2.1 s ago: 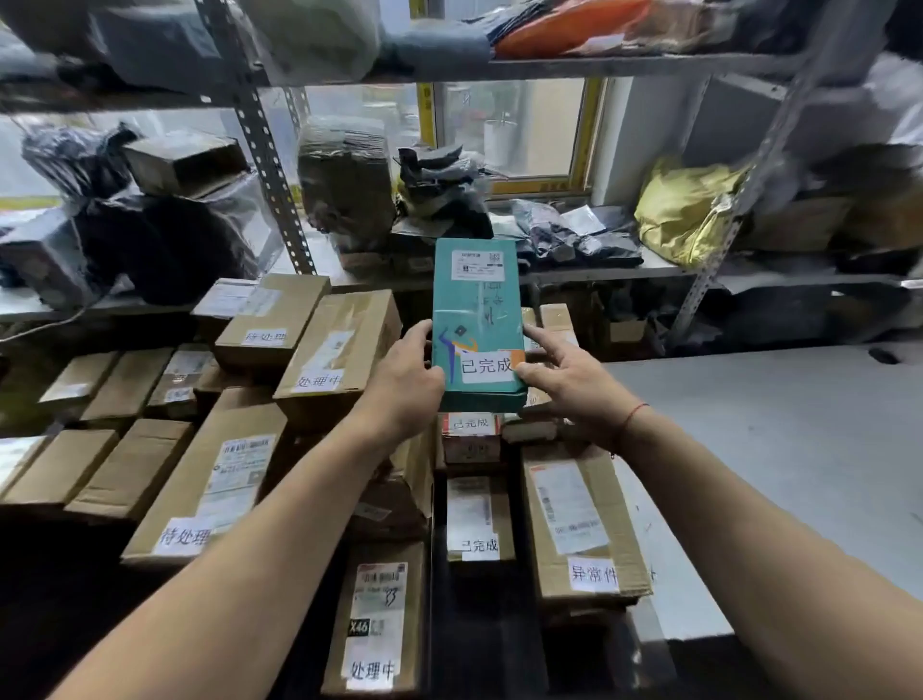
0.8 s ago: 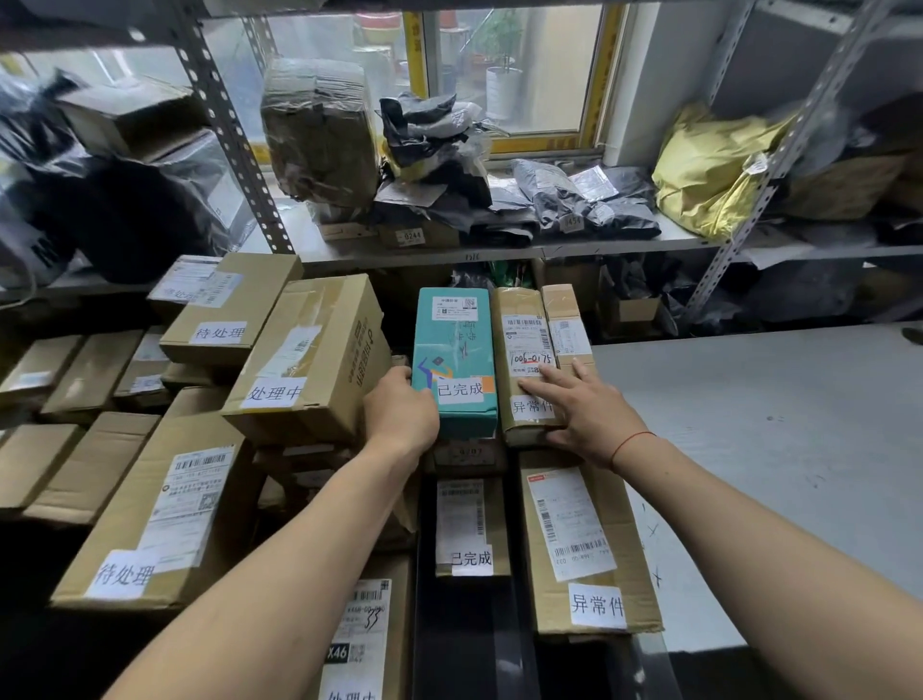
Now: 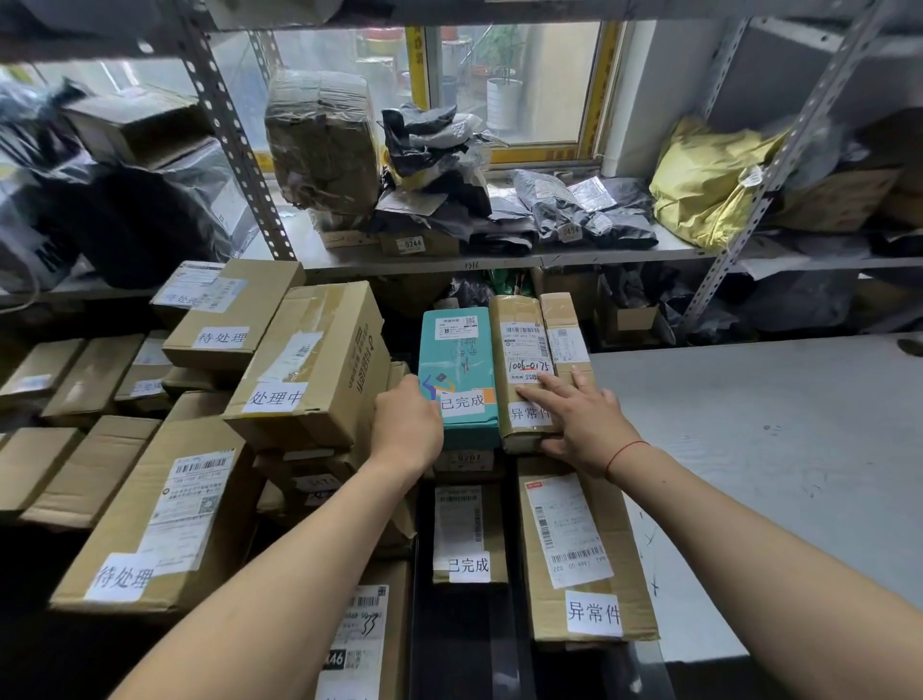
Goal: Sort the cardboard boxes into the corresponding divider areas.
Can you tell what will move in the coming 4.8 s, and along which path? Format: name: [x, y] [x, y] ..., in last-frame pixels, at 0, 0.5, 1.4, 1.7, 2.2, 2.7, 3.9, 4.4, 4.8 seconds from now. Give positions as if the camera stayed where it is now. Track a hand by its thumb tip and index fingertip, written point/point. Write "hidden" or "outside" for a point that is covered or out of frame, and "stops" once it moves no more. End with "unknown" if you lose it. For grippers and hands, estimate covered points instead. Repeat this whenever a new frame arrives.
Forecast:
small cardboard box labelled 待处理: [186, 290] [186, 290] [186, 290] [186, 290] [186, 290] [186, 290] [130, 283] [40, 312] outside
left hand: [433, 395]/[422, 388] [453, 393]/[445, 376] [65, 507]/[91, 485] outside outside [57, 372]/[67, 341] [79, 308]/[107, 296] outside outside
right hand: [535, 438]/[519, 382] [503, 394]/[510, 400] [141, 508]/[152, 511] [36, 484]/[56, 483] [11, 450]/[41, 442] [100, 382]/[143, 358] [80, 299]/[133, 288] [27, 345]/[61, 326] outside

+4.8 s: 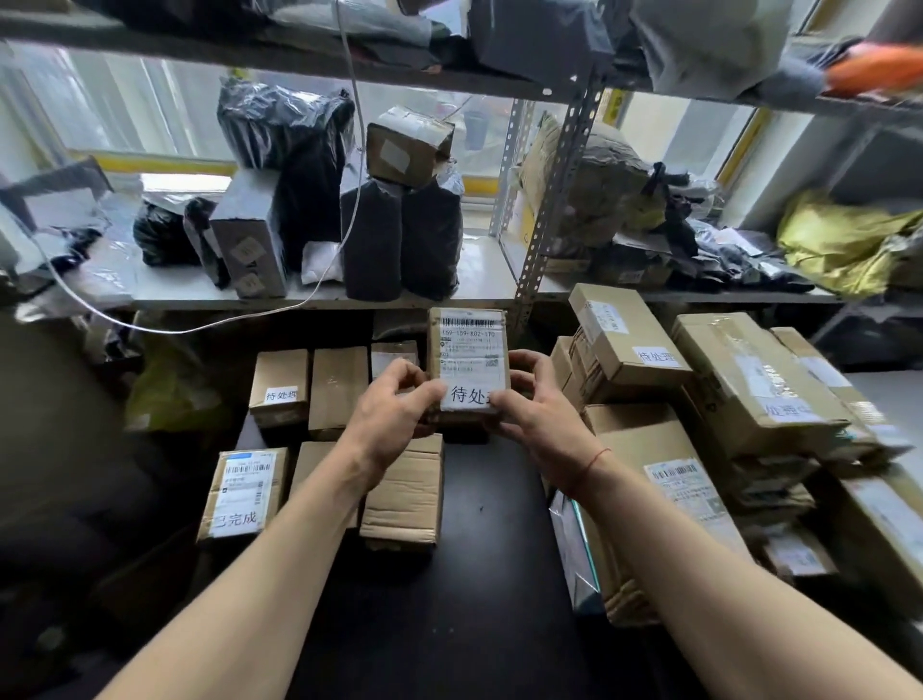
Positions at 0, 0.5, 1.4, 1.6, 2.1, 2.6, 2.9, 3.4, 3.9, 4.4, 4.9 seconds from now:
small cardboard box labelled 待处理: [469, 364] [570, 413] [671, 416] stops
left hand: [443, 381]/[432, 390] [553, 446]/[551, 440] [669, 429]/[644, 388] [663, 426]/[650, 390] [666, 426]/[639, 392] [680, 424]/[659, 399] [607, 445]/[588, 412] [432, 428]/[424, 396] [443, 386]/[434, 364] [467, 373]/[454, 341] [468, 380]/[459, 337]
right hand: [485, 398]/[501, 360] [630, 468]/[629, 408] [727, 436]/[717, 419] [735, 432]/[725, 422] [741, 444]/[730, 435] [768, 433]/[753, 416] [663, 455]/[651, 448] [514, 441]/[511, 431] [494, 389]/[499, 380] [485, 363]/[519, 344] [483, 367]/[490, 345]

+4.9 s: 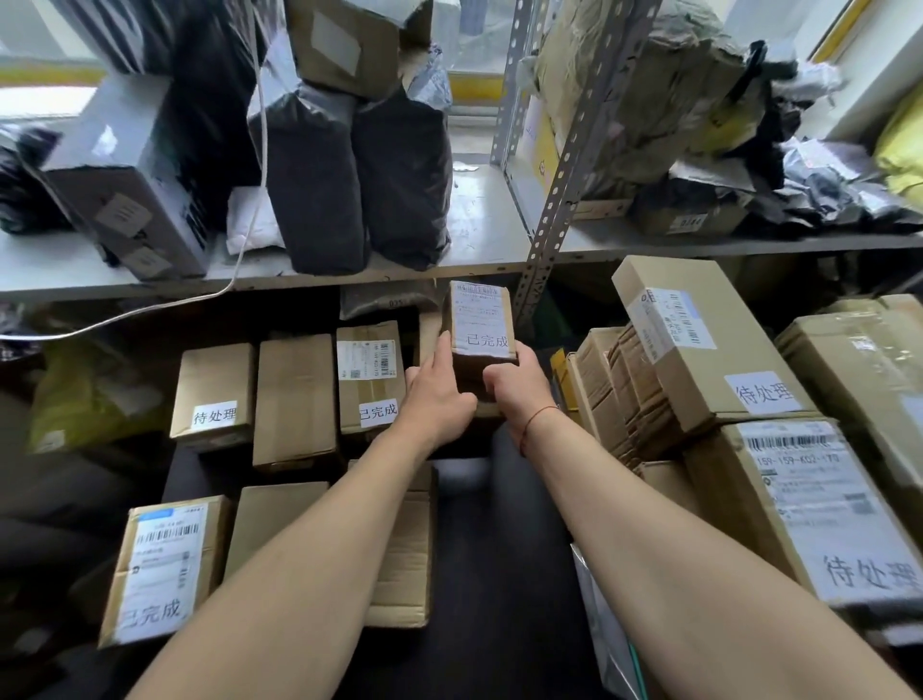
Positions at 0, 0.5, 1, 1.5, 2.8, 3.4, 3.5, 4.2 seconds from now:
small cardboard box labelled 已完成: [480, 331] [427, 364] [386, 490] [495, 654] outside outside outside outside
left hand: [464, 401]/[451, 334] [395, 377]/[392, 371] [326, 540]/[334, 468] outside/[453, 661] outside outside outside outside
right hand: [484, 381]/[495, 343] [462, 382]/[466, 381] [414, 550]/[425, 473] outside/[556, 644] outside outside outside outside

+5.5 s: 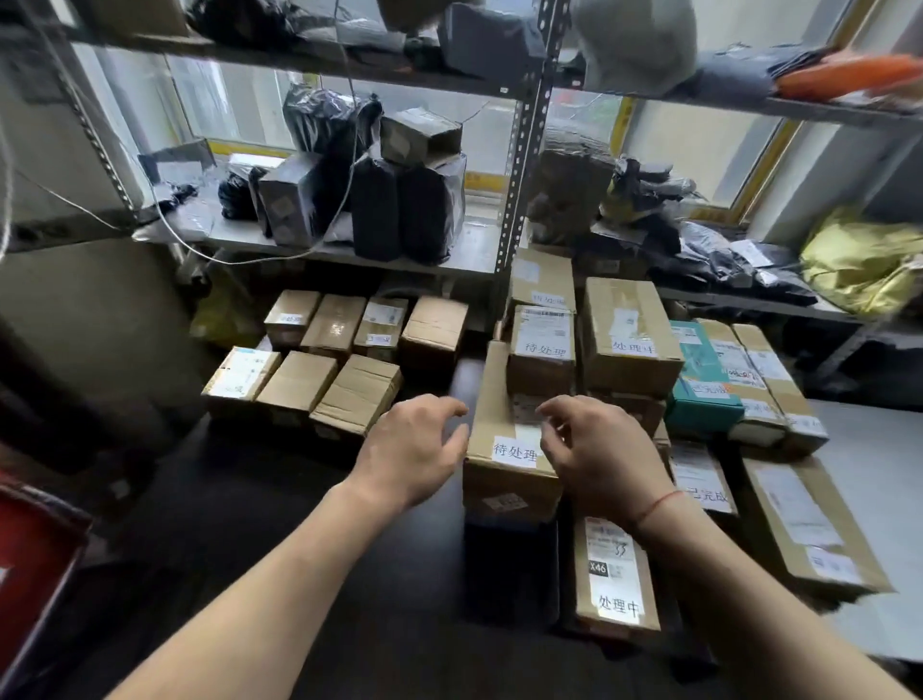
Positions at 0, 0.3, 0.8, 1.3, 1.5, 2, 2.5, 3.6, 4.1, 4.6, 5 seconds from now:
creased cardboard box labelled 已完成: [356, 395] [356, 395] [356, 395] [353, 385] [355, 386] [356, 367] [354, 355] [330, 351] [345, 344] [456, 316] [686, 300]
left hand: [465, 423]/[465, 404] [390, 404]/[388, 388] [318, 404]/[312, 385] [321, 405]/[326, 372] [324, 409]/[328, 375] [317, 380]/[338, 353] [314, 352]/[335, 361] [297, 337]/[307, 331] [308, 331]/[321, 333] [412, 302]/[416, 293] [646, 279]/[647, 267]
right hand: [542, 424]/[538, 414] [442, 407]/[440, 396] [346, 393]/[354, 391] [351, 407]/[362, 380] [343, 411]/[364, 380] [326, 375]/[380, 368] [371, 362]/[356, 367] [348, 370]/[358, 351] [373, 366]/[364, 332] [505, 360]/[501, 315] [753, 343]/[746, 297]

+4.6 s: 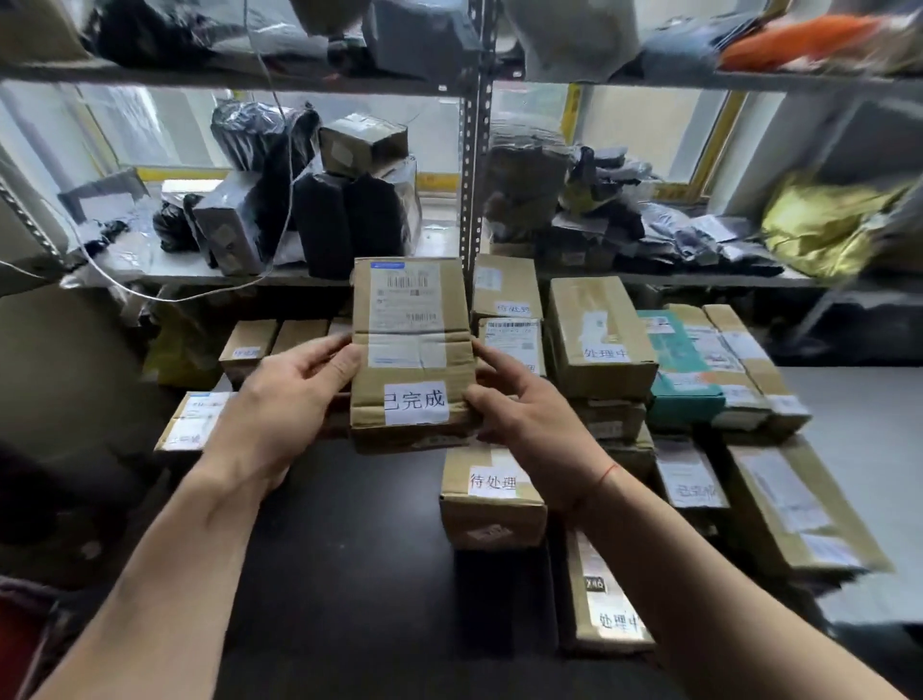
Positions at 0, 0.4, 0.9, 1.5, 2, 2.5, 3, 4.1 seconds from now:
creased cardboard box labelled 已完成: [412, 351] [651, 307] [761, 293] [694, 333] stops
left hand: [359, 345]/[364, 331] [612, 292]/[612, 276] [757, 290]/[750, 281] [700, 330]/[680, 319] [702, 323]/[683, 313] [718, 319]/[702, 302] [658, 345]/[647, 330] [254, 417]/[247, 399]
right hand: [472, 395]/[461, 345] [733, 347]/[720, 297] [823, 327]/[800, 287] [743, 350]/[723, 326] [739, 348]/[724, 328] [768, 329]/[752, 313] [732, 358]/[713, 353] [307, 397]/[307, 387]

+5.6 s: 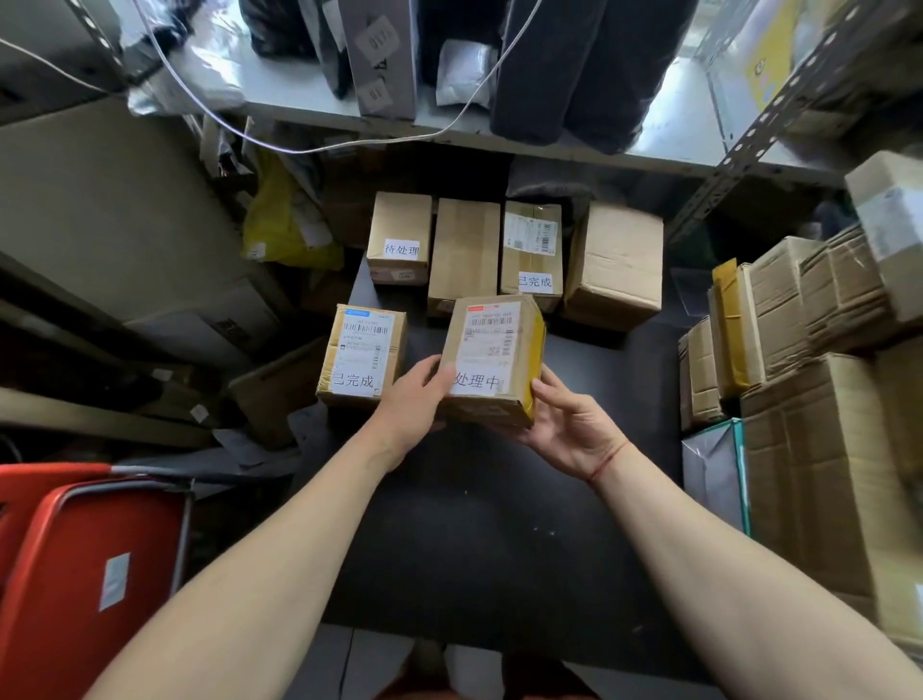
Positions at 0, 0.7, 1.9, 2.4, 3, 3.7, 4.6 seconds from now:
cardboard box with yellow tape labelled 处理中: [490, 358] [472, 361] [895, 464] outside outside outside outside
left hand: [454, 365]/[452, 354] [439, 368]/[429, 338] [877, 515]/[889, 401] outside outside outside outside
right hand: [524, 389]/[509, 360] [501, 390]/[511, 342] outside outside outside outside outside

